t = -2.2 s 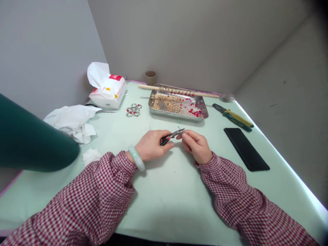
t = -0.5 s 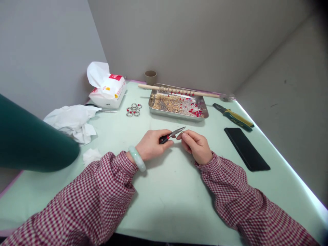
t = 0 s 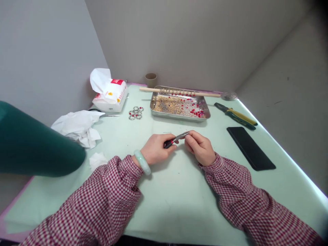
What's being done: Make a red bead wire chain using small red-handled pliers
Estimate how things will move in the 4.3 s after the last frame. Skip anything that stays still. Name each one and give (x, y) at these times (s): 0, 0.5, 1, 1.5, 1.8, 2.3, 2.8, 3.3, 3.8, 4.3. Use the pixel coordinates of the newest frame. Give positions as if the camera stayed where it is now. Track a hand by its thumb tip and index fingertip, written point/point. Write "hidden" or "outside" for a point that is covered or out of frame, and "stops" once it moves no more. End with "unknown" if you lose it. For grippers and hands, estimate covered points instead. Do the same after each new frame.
right hand: (187, 136)/(182, 140) (189, 137)/(187, 144) (189, 137)/(184, 141) (189, 139)/(184, 140) (190, 137)/(187, 145) (189, 139)/(184, 144) (191, 137)/(188, 145) (192, 139)/(193, 147) (188, 138)/(188, 145) (186, 139)/(183, 146)

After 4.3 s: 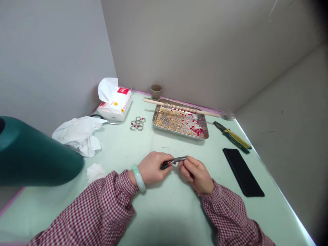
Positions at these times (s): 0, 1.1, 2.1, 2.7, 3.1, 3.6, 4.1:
small red-and-black pliers: (172, 162) (171, 166) (168, 155) (169, 156) stops
left hand: (172, 168)/(173, 168) (172, 173)/(176, 170) (169, 162)/(171, 158) (169, 163)/(171, 157) (170, 163)/(171, 157) stops
right hand: (183, 161)/(180, 167) (187, 167)/(190, 177) (185, 158)/(182, 158) (231, 166)/(246, 161) (231, 166)/(245, 161) (231, 165)/(244, 160) (239, 169)/(248, 164)

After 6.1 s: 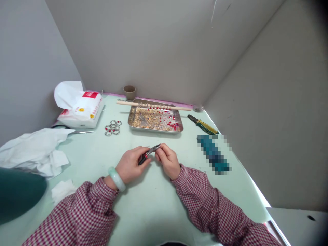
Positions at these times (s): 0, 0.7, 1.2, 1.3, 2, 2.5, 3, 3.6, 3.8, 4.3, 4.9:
small white tissue piece: (63, 190) (63, 190) (63, 190) (63, 190) (63, 190) (63, 190) (63, 190) (63, 190) (63, 190) (103, 181) (111, 161)
left hand: (150, 158)/(152, 153) (151, 162)/(152, 161) (152, 161)/(152, 161) (152, 162)/(152, 160) (150, 161)/(152, 154) (150, 161)/(154, 150) (150, 161)/(150, 158) (160, 172)/(153, 151) (144, 182)/(138, 164) (95, 181)/(100, 184) unknown
right hand: (158, 149)/(157, 155) (158, 153)/(156, 158) (157, 151)/(154, 151) (157, 151)/(153, 150) (154, 154)/(150, 152) (153, 156)/(149, 153) (154, 156)/(153, 155) (155, 150)/(159, 143) stops

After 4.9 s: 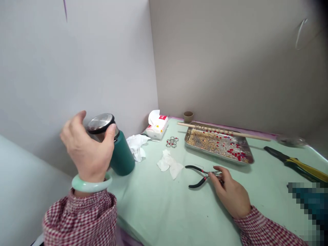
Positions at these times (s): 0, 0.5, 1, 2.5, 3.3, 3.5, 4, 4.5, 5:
green thermos bottle: (120, 154) (120, 154) (120, 154) (117, 220) (121, 217) (121, 215) (121, 214) (120, 214) (113, 208)
round steel thermos lid: (100, 124) (111, 119) (158, 182) stops
left hand: (115, 128)/(89, 110) (126, 131)/(109, 102) (155, 185)/(166, 166) (122, 233)/(116, 190) (125, 229)/(124, 192) (125, 227)/(124, 191) (125, 226)/(127, 189) (123, 227)/(127, 191) (122, 217)/(118, 174)

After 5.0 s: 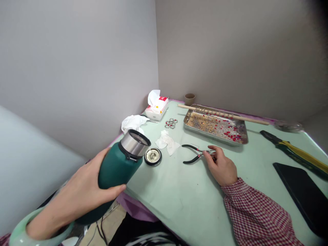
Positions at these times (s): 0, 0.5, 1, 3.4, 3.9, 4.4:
green thermos bottle: (114, 174) (109, 125) (112, 121) (119, 120) stops
left hand: (122, 181)/(117, 147) (122, 131)/(97, 117) (125, 129)/(100, 117) (185, 182)/(207, 155) (166, 213)/(179, 159) unknown

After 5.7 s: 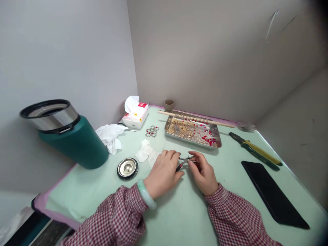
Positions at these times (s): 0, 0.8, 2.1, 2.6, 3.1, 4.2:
small red-and-black pliers: (182, 162) (180, 160) (175, 160) (178, 162) stops
left hand: (182, 173)/(182, 159) (180, 164)/(178, 163) (178, 164)/(178, 167) (181, 167)/(177, 170) (180, 167)/(177, 171) (181, 168)/(180, 173)
right hand: (190, 161)/(189, 153) (192, 159)/(189, 160) (193, 159)/(187, 157) (193, 159)/(192, 156) stops

